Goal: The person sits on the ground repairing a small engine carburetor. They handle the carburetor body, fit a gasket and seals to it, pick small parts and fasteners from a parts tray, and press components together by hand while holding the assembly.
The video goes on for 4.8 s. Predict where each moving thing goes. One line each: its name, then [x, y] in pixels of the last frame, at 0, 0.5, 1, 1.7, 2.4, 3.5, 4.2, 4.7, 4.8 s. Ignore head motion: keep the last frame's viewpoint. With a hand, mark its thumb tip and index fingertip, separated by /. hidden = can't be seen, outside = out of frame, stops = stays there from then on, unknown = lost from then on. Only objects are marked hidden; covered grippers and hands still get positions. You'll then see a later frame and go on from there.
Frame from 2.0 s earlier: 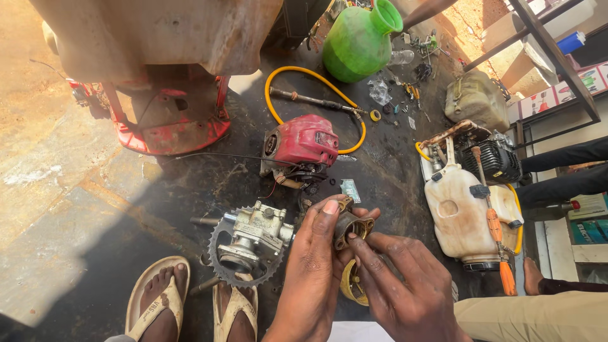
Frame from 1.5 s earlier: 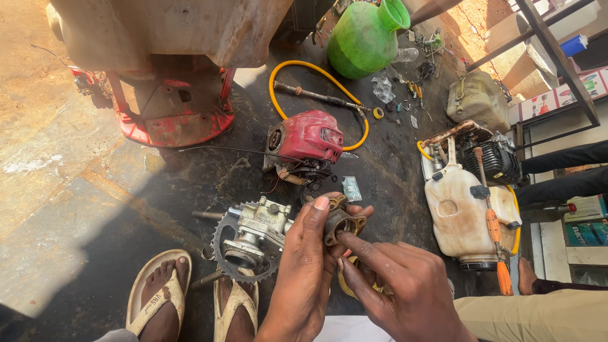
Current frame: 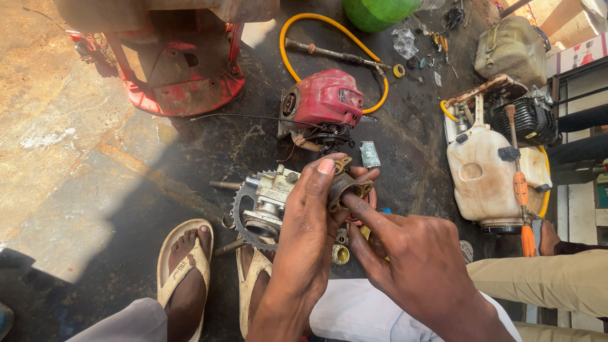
brass flanged housing: [346, 188] [326, 191] [294, 191] [284, 213] [324, 203] [327, 201] [330, 202] [343, 202] [346, 203]
thin metal ring: hidden hidden hidden hidden hidden hidden [370, 186] [369, 198] [367, 198]
left hand: [319, 164]/[348, 160] [293, 169]/[328, 170] [268, 170]/[304, 178] [275, 185]/[287, 195] [318, 186]/[322, 191] [323, 181]/[325, 190] [327, 184]/[326, 192] [334, 185]/[340, 193] [339, 188]/[341, 194]
right hand: [353, 238]/[344, 194] [349, 233]/[338, 198] [402, 207]/[399, 182] [361, 194]/[359, 184] [366, 199]/[366, 193] [344, 180]/[346, 175] [368, 188]/[373, 183] [371, 205]/[379, 196] [367, 204]/[375, 194]

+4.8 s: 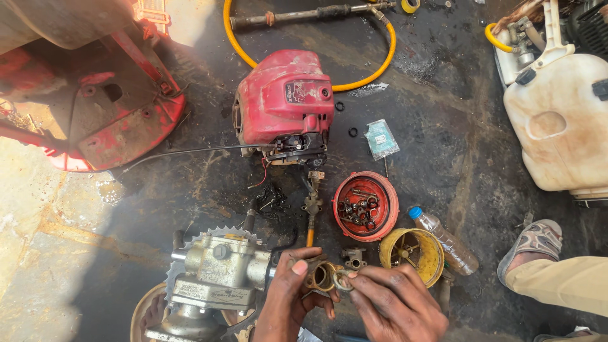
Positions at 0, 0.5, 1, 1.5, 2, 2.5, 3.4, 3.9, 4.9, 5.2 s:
brass flanged housing: [320, 276] [321, 280] [318, 281] [320, 285] [315, 290] [306, 290] outside outside outside outside
thin metal ring: [343, 279] [327, 287] hidden hidden hidden hidden hidden hidden hidden hidden
left hand: [297, 259]/[317, 249] [301, 266]/[317, 251] [304, 276]/[318, 256] [305, 278]/[320, 258] [296, 276]/[317, 263] [289, 271]/[310, 264] outside outside outside outside
right hand: [349, 286]/[355, 274] [352, 311]/[332, 282] [332, 309]/[332, 287] [327, 315]/[326, 289] [321, 323]/[308, 300] [316, 318]/[302, 293] outside outside outside outside

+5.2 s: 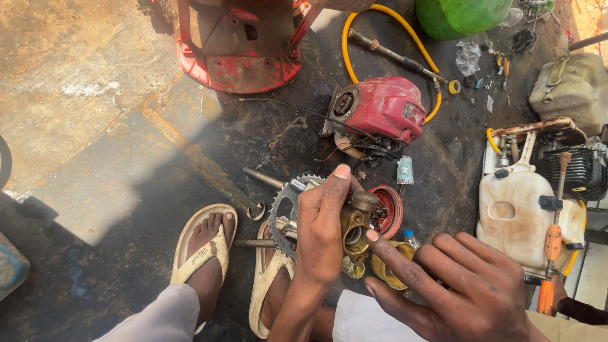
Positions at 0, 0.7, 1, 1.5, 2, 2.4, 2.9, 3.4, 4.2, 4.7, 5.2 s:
brass flanged housing: [357, 226] [359, 229] [357, 225] [352, 228] [351, 223] [355, 224] [347, 225] [330, 226] [356, 233] [356, 237] [352, 237]
black rubber seal ring: hidden hidden hidden hidden hidden hidden hidden [387, 237] [363, 247] [360, 252] hidden
left hand: [337, 170]/[360, 209] [335, 175]/[364, 212] [332, 175]/[363, 210] [328, 175]/[359, 209] [327, 171]/[347, 204] [328, 174]/[349, 205] [323, 176]/[347, 210] [306, 170]/[340, 200] [326, 189]/[354, 215] [329, 190]/[360, 218] [320, 189]/[353, 216]
right hand: [371, 274]/[370, 236] [369, 278]/[361, 243] [371, 272]/[354, 239] [367, 278]/[360, 241] [408, 258]/[384, 237] [392, 277]/[370, 233] [383, 278]/[364, 240] [398, 257]/[375, 234] [369, 271]/[373, 247] [377, 278]/[368, 257] [360, 282]/[355, 257]

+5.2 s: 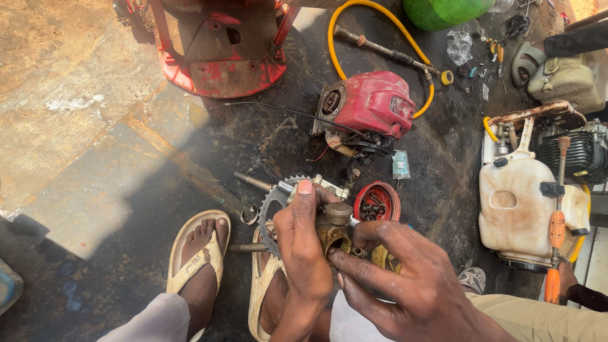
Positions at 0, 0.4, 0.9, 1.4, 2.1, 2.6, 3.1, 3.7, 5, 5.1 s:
brass flanged housing: [335, 234] [336, 229] [330, 224] [333, 232] [328, 241] [317, 249] [338, 259] [347, 249] [328, 240] [330, 243]
left hand: [297, 186]/[336, 212] [297, 185]/[334, 208] [290, 177]/[329, 204] [301, 185]/[338, 213] [287, 198]/[330, 220] [314, 238]/[287, 205] [288, 207]/[353, 244] [311, 184]/[358, 232] [284, 183]/[333, 222] [291, 186]/[340, 217]
right hand: [346, 281]/[338, 255] [354, 265]/[348, 239] [352, 270]/[333, 237] [350, 283]/[332, 243] [356, 276]/[345, 245] [347, 306]/[336, 273] [378, 287]/[337, 286] [389, 286]/[341, 258] [379, 285]/[333, 256] [380, 285]/[334, 256]

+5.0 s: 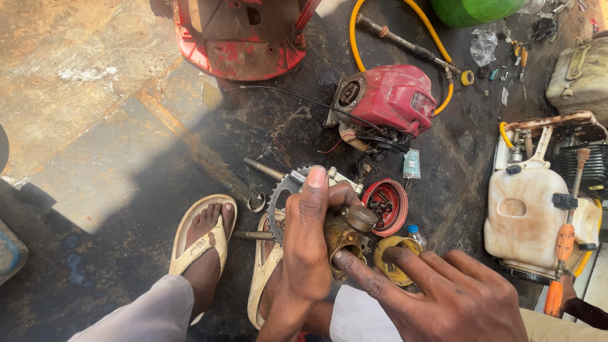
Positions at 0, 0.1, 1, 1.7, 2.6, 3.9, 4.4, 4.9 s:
brass flanged housing: [347, 239] [349, 243] [374, 271] [366, 255] [324, 215] [303, 216] [290, 215] [330, 228]
left hand: [306, 176]/[352, 220] [313, 179]/[359, 216] [373, 224]/[377, 225] [367, 224]/[358, 191] [283, 175]/[317, 185] [259, 177]/[295, 192] [280, 153]/[299, 190] [315, 181]/[329, 200]
right hand: [392, 289]/[348, 255] [393, 289]/[349, 256] [382, 292]/[390, 257] [368, 274]/[374, 257] [351, 274]/[332, 228] [386, 269]/[366, 226] [387, 222]/[387, 213] [387, 218]/[389, 212]

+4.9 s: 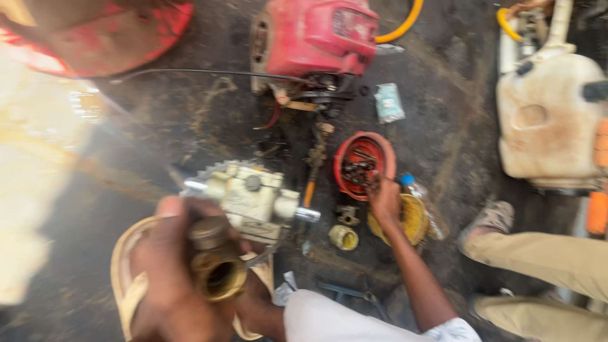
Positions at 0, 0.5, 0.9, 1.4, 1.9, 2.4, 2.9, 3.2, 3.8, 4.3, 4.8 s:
brass flanged housing: [217, 261] [233, 249] [246, 263] [242, 333] outside outside outside [173, 331] [151, 331] [136, 323] [190, 268]
black rubber seal ring: hidden [364, 181] [375, 199] outside hidden hidden hidden hidden hidden hidden hidden
left hand: [165, 200]/[212, 215] [182, 196]/[236, 218] [188, 207]/[248, 227] [157, 264]/[247, 281] [83, 292]/[211, 301] [19, 305]/[153, 294] outside/[139, 286] [71, 259]/[178, 259] [16, 251]/[185, 267] [8, 266]/[166, 269] [93, 221]/[201, 220]
right hand: [366, 179]/[367, 171] [359, 175]/[365, 170] [388, 202]/[382, 181] outside outside outside outside outside outside outside/[167, 329] outside/[144, 332]

